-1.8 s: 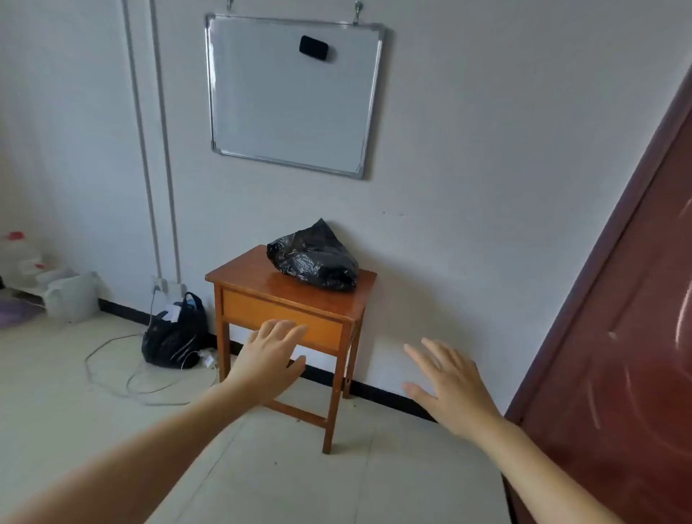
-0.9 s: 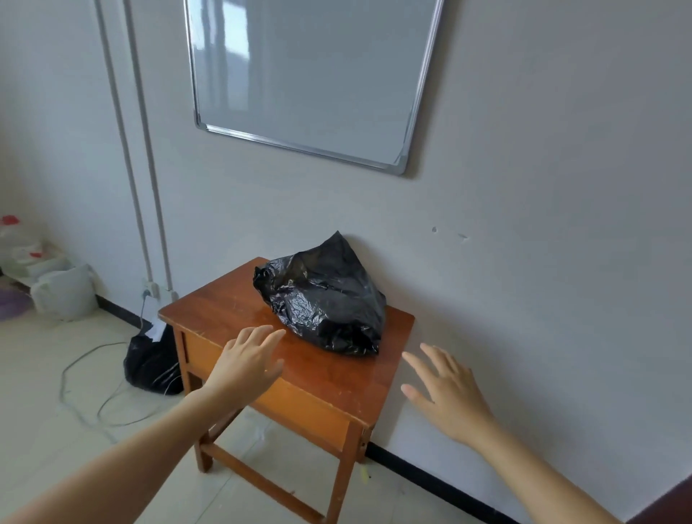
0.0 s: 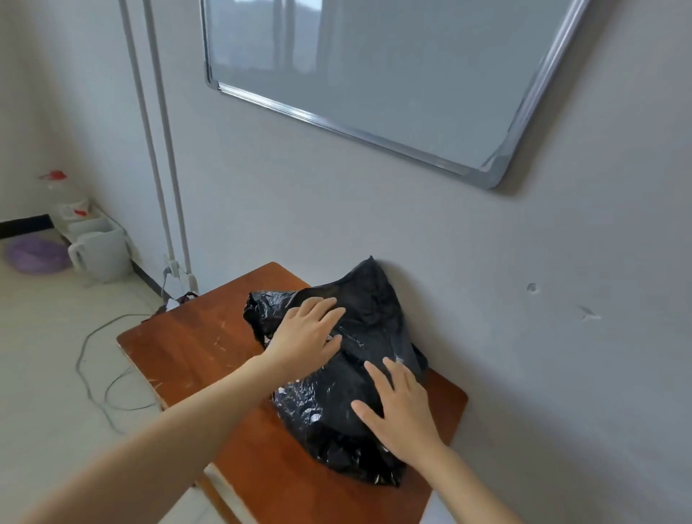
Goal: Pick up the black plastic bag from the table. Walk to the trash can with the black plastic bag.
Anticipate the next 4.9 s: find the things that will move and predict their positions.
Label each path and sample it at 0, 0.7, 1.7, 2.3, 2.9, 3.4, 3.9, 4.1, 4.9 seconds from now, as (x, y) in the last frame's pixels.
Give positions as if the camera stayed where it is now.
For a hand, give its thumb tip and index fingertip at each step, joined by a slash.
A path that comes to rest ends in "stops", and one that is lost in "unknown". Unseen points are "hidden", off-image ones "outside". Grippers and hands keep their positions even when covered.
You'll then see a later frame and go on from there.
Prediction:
black plastic bag: (341, 373) (322, 369) outside hidden hidden outside outside outside outside
left hand: (344, 330)/(343, 301) (306, 431)/(302, 372) outside unknown
right hand: (360, 399)/(365, 353) (366, 425)/(353, 391) (102, 520)/(82, 520) outside outside outside outside outside outside

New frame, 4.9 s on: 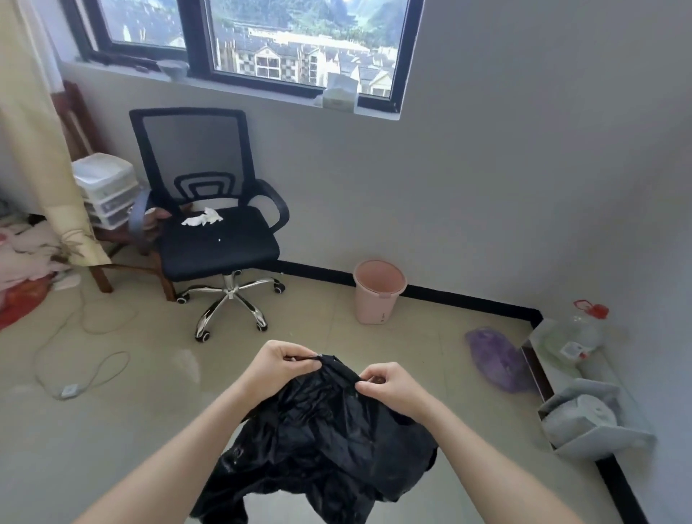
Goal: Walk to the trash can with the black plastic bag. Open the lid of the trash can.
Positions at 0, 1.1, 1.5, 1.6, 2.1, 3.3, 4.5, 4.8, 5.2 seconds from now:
black plastic bag: (322, 438) (386, 254) (390, 250) (389, 253) (377, 298) (378, 314) stops
pink ring lid of the trash can: (379, 277) (379, 277) (379, 277) (379, 277) (379, 277) (379, 278) (384, 235) stops
left hand: (320, 365)/(325, 362) (384, 237)/(389, 231) (381, 242)/(384, 244) (377, 247)/(381, 251) (365, 289)/(366, 293) (369, 304)/(365, 287) stops
right hand: (356, 386)/(357, 392) (410, 251)/(410, 248) (410, 248)/(410, 243) (407, 252)/(408, 247) (390, 292)/(389, 295) (384, 294)/(381, 289) (392, 238)/(396, 231) (394, 254)/(395, 247) (396, 291)/(395, 287)

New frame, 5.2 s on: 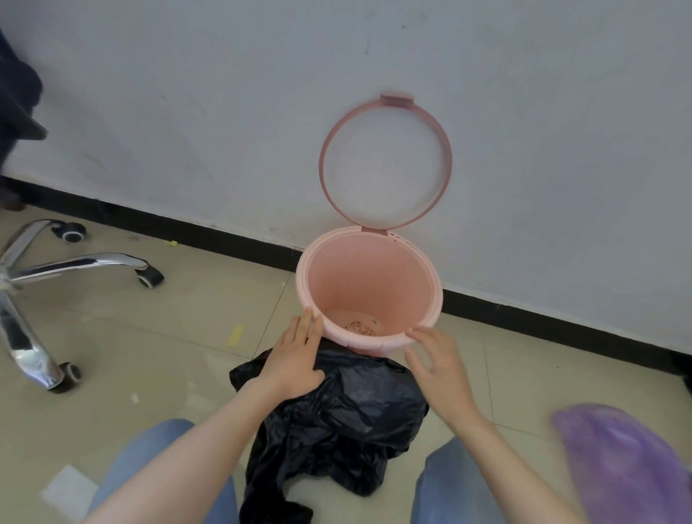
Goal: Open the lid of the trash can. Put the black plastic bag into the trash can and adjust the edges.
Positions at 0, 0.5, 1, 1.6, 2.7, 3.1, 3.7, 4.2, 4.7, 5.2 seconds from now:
black plastic bag: (333, 416) (331, 432) (313, 470) (369, 443) (412, 320) (397, 344) (380, 349) (393, 324) (388, 314) (378, 318)
left hand: (320, 367)/(316, 310) (328, 435)/(320, 387) (350, 462)/(335, 395) (399, 426)/(401, 413) (369, 264)/(340, 232) (381, 311)/(366, 277) (363, 309)/(322, 274) (342, 285)/(338, 263) (337, 278)/(281, 275) (347, 301)/(316, 275)
right hand: (405, 349)/(400, 331) (367, 435)/(376, 388) (358, 453)/(348, 448) (435, 414)/(425, 397) (456, 289)/(481, 264) (416, 319)/(422, 285) (387, 308)/(395, 320) (454, 428)/(451, 342) (476, 301)/(466, 272) (405, 362)/(397, 337)

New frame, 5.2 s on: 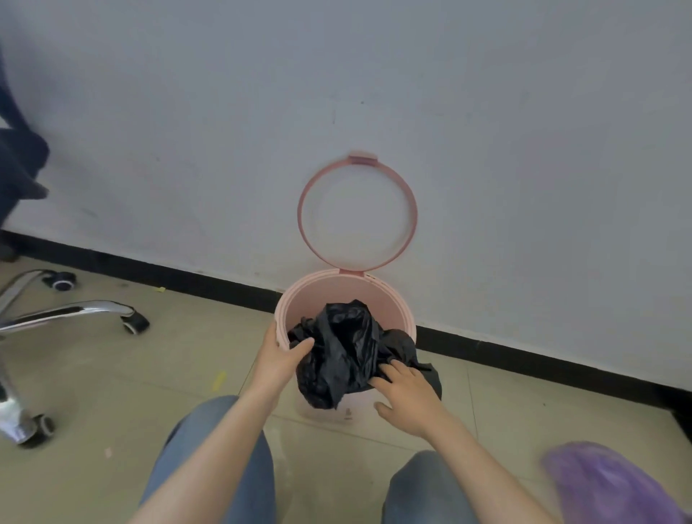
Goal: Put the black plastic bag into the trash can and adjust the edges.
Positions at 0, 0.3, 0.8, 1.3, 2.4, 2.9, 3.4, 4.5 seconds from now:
black plastic bag: (346, 354) (350, 344) (330, 322) (344, 329) (319, 292) (334, 296) (343, 287) (361, 330)
left hand: (315, 339)/(288, 315) (317, 363)/(299, 330) (304, 301)/(306, 311) (322, 316)/(311, 274) (239, 251)/(215, 228) (321, 309)/(318, 264) (348, 304)/(357, 293) (324, 367)/(310, 400)
right hand: (376, 398)/(369, 374) (411, 438)/(384, 391) (360, 352)/(354, 336) (389, 310)/(391, 295) (395, 304)/(386, 264) (392, 269)/(389, 251) (447, 275)/(439, 244) (438, 398)/(405, 373)

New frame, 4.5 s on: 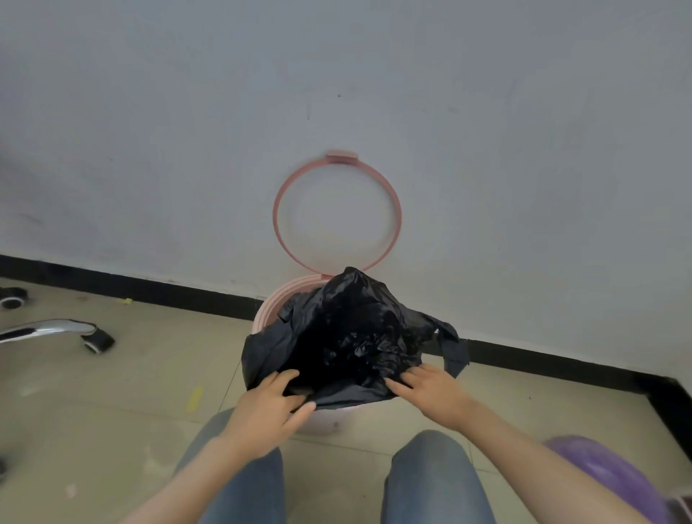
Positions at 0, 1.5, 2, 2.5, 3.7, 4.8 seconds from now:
black plastic bag: (348, 346) (347, 340) (337, 336) (331, 351) (337, 405) (336, 405)
pink trash can: (324, 351) (324, 351) (324, 351) (324, 351) (325, 393) (328, 390)
left hand: (310, 393)/(296, 428) (331, 442)/(326, 395) (310, 374)/(293, 342) (299, 377)/(251, 355) (287, 420)/(237, 384) (267, 350)/(265, 339)
right hand: (431, 413)/(396, 387) (379, 373)/(390, 351) (372, 369)/(366, 343) (362, 368)/(366, 342) (388, 417)/(410, 367) (396, 332)/(385, 327)

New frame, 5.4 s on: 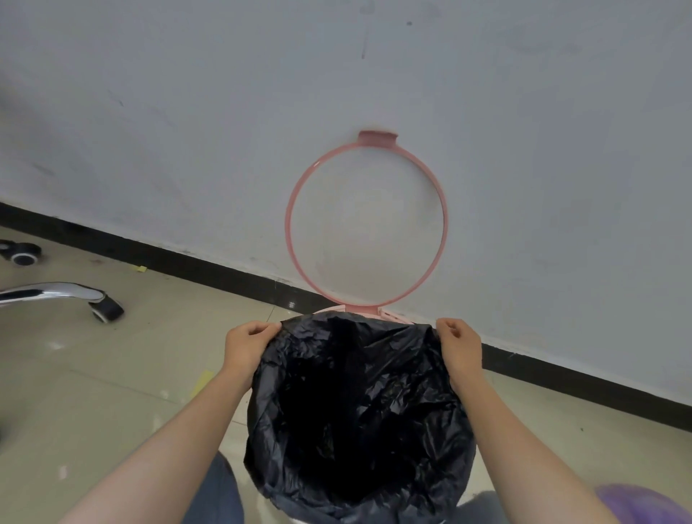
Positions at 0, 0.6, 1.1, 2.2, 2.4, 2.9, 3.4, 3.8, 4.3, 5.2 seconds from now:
black plastic bag: (360, 416) (362, 419) (361, 416) (357, 415) (359, 411) (361, 401) (365, 402) (368, 340) (364, 345) (360, 341)
pink trash can: (357, 411) (359, 418) (359, 425) (358, 425) (361, 424) (360, 420) (361, 416) (361, 357) (356, 354) (356, 354)
left hand: (281, 326)/(282, 331) (317, 342)/(301, 307) (315, 315)/(294, 337) (311, 319)/(285, 325) (316, 318)/(289, 319) (263, 308)/(276, 334) (323, 470)/(294, 385) (334, 387)/(304, 328) (276, 424)/(310, 410) (324, 342)/(268, 309)
right hand: (438, 322)/(432, 325) (422, 338)/(409, 320) (425, 317)/(409, 338) (398, 376)/(398, 358) (392, 355)/(396, 320) (397, 323)/(410, 302) (409, 507)/(408, 468) (404, 405)/(407, 409) (420, 428)/(409, 423) (412, 346)/(432, 316)

